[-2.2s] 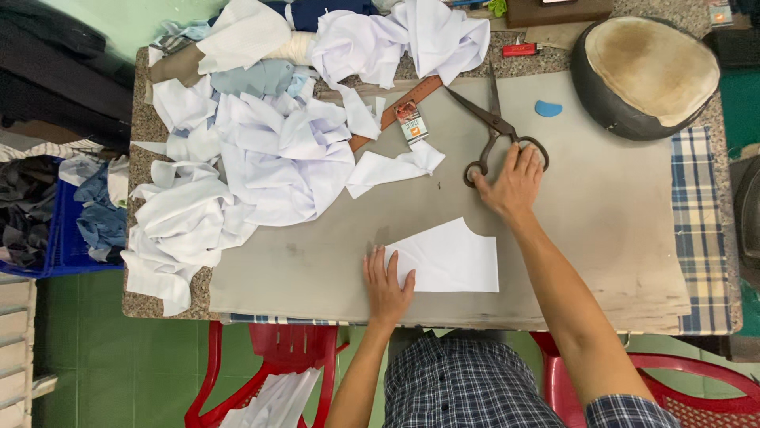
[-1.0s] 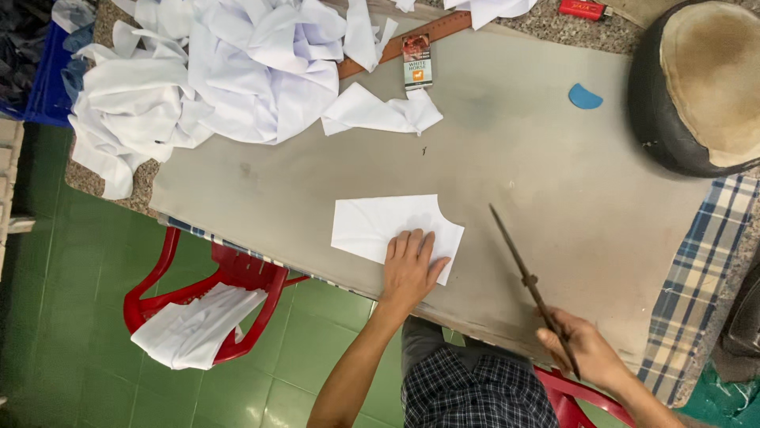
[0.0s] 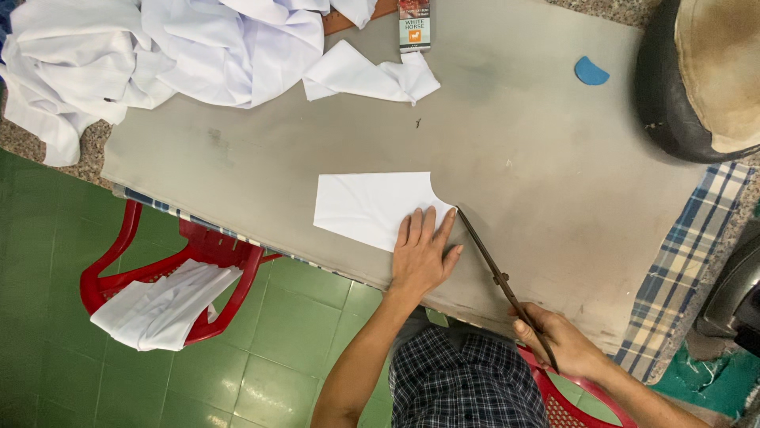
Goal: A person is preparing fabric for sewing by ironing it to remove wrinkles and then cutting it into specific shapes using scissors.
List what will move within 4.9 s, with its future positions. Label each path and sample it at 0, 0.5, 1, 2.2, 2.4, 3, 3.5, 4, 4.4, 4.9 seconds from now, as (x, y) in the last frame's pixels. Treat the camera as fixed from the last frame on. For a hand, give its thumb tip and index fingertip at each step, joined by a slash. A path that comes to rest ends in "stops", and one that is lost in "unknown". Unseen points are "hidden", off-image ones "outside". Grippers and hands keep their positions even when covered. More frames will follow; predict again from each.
large dark metal scissors: (500, 278) (500, 277) (551, 185) hidden hidden (508, 142) (510, 60) (472, 16) stops
small folded white fabric cutout: (381, 208) (382, 208) (387, 223) (134, 318) (120, 333) hidden hidden hidden hidden hidden
white fabric remnant: outside outside outside outside outside outside outside outside outside (429, 160)
left hand: (461, 245)/(451, 210) (462, 245)/(452, 210) (398, 235)/(364, 210) (120, 358)/(121, 352) (115, 388)/(119, 385) (207, 243)/(185, 225) (349, 161)/(338, 121) (349, 154)/(338, 116) (344, 155)/(335, 118) (348, 163)/(338, 126)
right hand: (514, 324)/(503, 319) (508, 323)/(513, 333) (539, 232)/(560, 211) (430, 226)/(430, 201) (323, 239)/(325, 209) (416, 178)/(416, 160) (511, 79)/(521, 67) outside outside (510, 228)/(509, 218)

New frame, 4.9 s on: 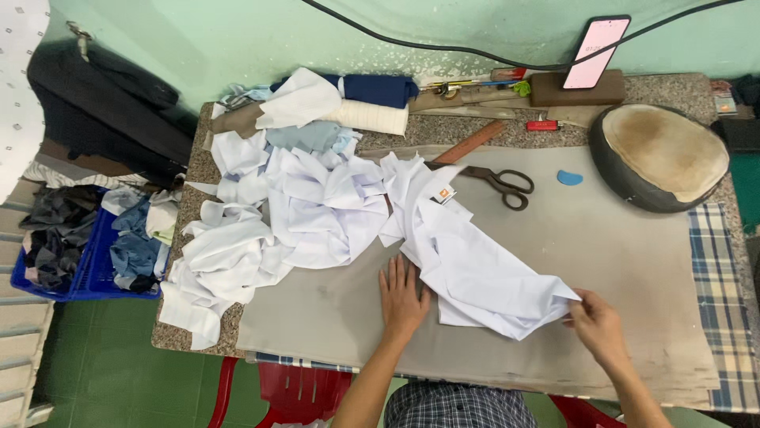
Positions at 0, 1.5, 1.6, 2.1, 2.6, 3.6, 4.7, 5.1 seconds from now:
white fabric remnant: (481, 267) (530, 276) (522, 279) (509, 273) (339, 299) (275, 262) (287, 272) (287, 272)
large white fabric panel with curved cutouts: hidden (320, 176) (320, 176) (320, 176) (320, 176) (501, 287) (523, 334) (528, 338)
narrow white fabric scrap: (421, 224) (421, 224) (421, 224) (421, 224) (421, 224) (421, 224) (398, 202) hidden
left hand: (427, 286)/(412, 262) (390, 296)/(393, 288) (392, 292)/(391, 284) (424, 311)/(411, 288) (349, 327)/(311, 303) (295, 285)/(275, 272) (385, 175)/(385, 165) (434, 211)/(456, 184)
right hand: (571, 302)/(565, 294) (606, 318)/(616, 290) (585, 320)/(599, 295) (536, 296)/(526, 284) (436, 317)/(426, 304) (609, 289)/(603, 295) (532, 284)/(539, 285) (538, 287)/(544, 289)

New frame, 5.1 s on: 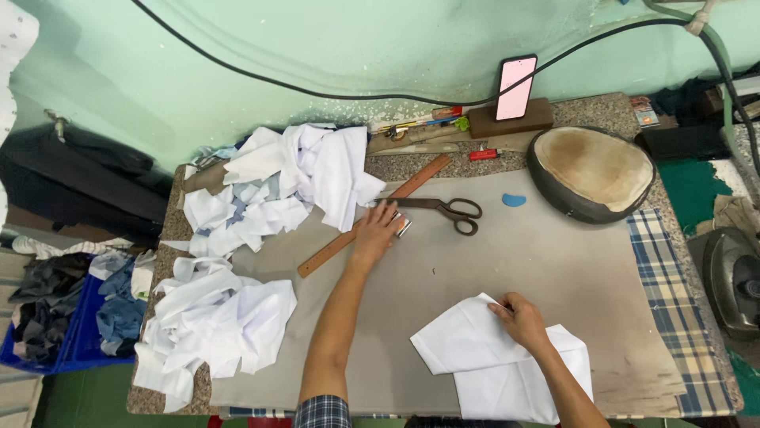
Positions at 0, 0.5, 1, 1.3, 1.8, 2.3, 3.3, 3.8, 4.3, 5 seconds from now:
large white fabric panel with curved cutouts: (496, 359) (491, 355) (492, 390) (456, 383) outside (483, 325) (462, 351) (463, 356) (450, 352) (453, 354)
cigarette pack: (399, 225) (408, 143) stops
left hand: (388, 244)/(404, 216) (455, 230)/(453, 219) (476, 343)/(475, 338) outside outside (423, 346)/(411, 323) (398, 378)/(384, 347) (376, 317)/(364, 296) (390, 384)/(376, 352) outside/(630, 397)
right hand: (491, 307)/(498, 308) (493, 307)/(495, 296) (492, 341)/(489, 340) (606, 387)/(618, 387) outside (526, 335)/(539, 313) (513, 410)/(516, 371) (514, 395)/(518, 363) (548, 375)/(553, 345) (746, 251)/(751, 252)

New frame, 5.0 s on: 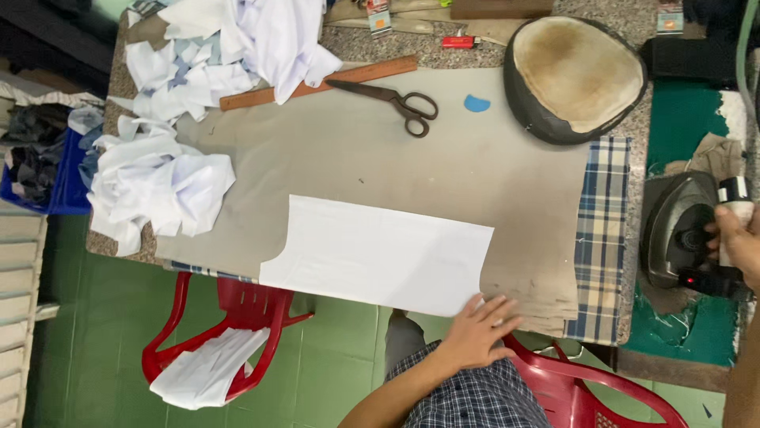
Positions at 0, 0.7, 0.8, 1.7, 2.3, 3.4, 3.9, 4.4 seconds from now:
steam iron: (695, 235) (412, 264) (373, 250) (370, 233) (460, 221) (403, 210) (342, 199) (295, 192)
left hand: (518, 354)/(523, 317) (324, 248)/(309, 225) (309, 242)/(291, 221) (333, 223)/(312, 196) (381, 179)/(372, 178) (326, 215)/(312, 194) (296, 212)/(286, 190) (239, 233)/(221, 220)
right hand: (717, 204)/(723, 206) (385, 274)/(392, 248) (341, 261)/(355, 236) (344, 233)/(366, 223) (437, 226)/(456, 207) (381, 222)/(393, 199) (319, 213)/(332, 194) (272, 204)/(283, 186)

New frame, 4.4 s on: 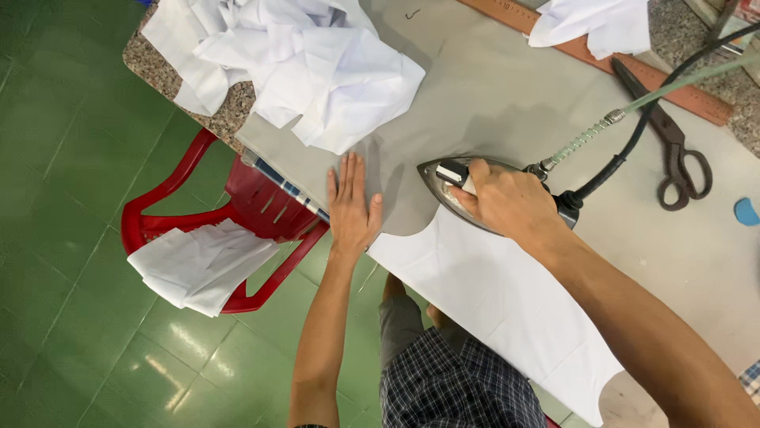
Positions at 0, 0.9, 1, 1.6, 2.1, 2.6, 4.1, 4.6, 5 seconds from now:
steam iron: (493, 194) (717, 419) (699, 424) (467, 268) (462, 214) (508, 272) outside outside outside
left hand: (380, 193)/(362, 158) (541, 313)/(532, 268) (523, 304)/(514, 261) (360, 222)/(335, 190) (359, 226)/(330, 190) (428, 240)/(418, 196) (471, 240)/(473, 197) (471, 247)/(480, 203) (461, 276)/(440, 234)
right hand: (460, 194)/(485, 178) (668, 367)/(682, 371) (635, 379)/(655, 377) (429, 269)/(448, 252) (436, 207)/(456, 193) (480, 223)/(500, 226) (688, 366)/(695, 374) (722, 372)/(729, 379) outside

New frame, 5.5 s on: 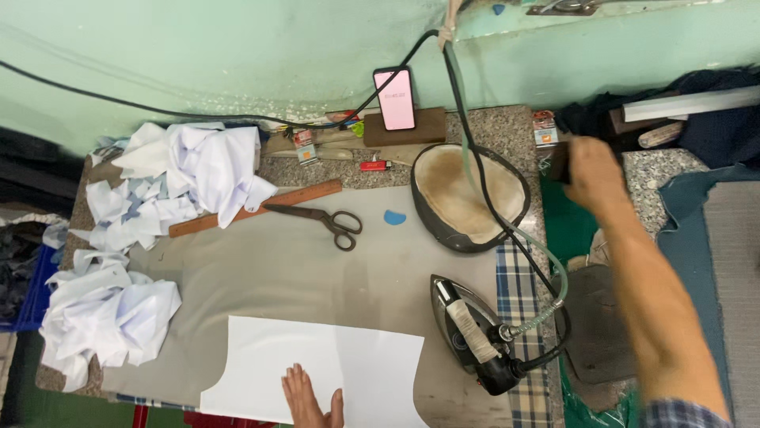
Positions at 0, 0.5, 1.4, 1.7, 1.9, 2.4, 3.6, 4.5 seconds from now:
steam iron: (475, 335) (475, 335) (329, 384) (246, 377) (221, 337) (255, 374) (258, 355) (346, 354)
black smartphone: (563, 163) (409, 408) (206, 347) (156, 345) (153, 344) (162, 338) (163, 354) (150, 365)
left hand: (339, 390)/(303, 374) outside/(459, 401) (226, 358)/(207, 339) (178, 349)/(160, 335) (172, 347)/(158, 334) (179, 346)/(164, 331) (176, 356)/(162, 350) (203, 366)/(188, 357)
right hand: (567, 188)/(573, 143) outside/(403, 344) (319, 393)/(328, 357) (229, 398)/(238, 369) (205, 351)/(224, 330) (241, 361)/(259, 354) (243, 367)/(254, 345) (336, 352)/(355, 333)

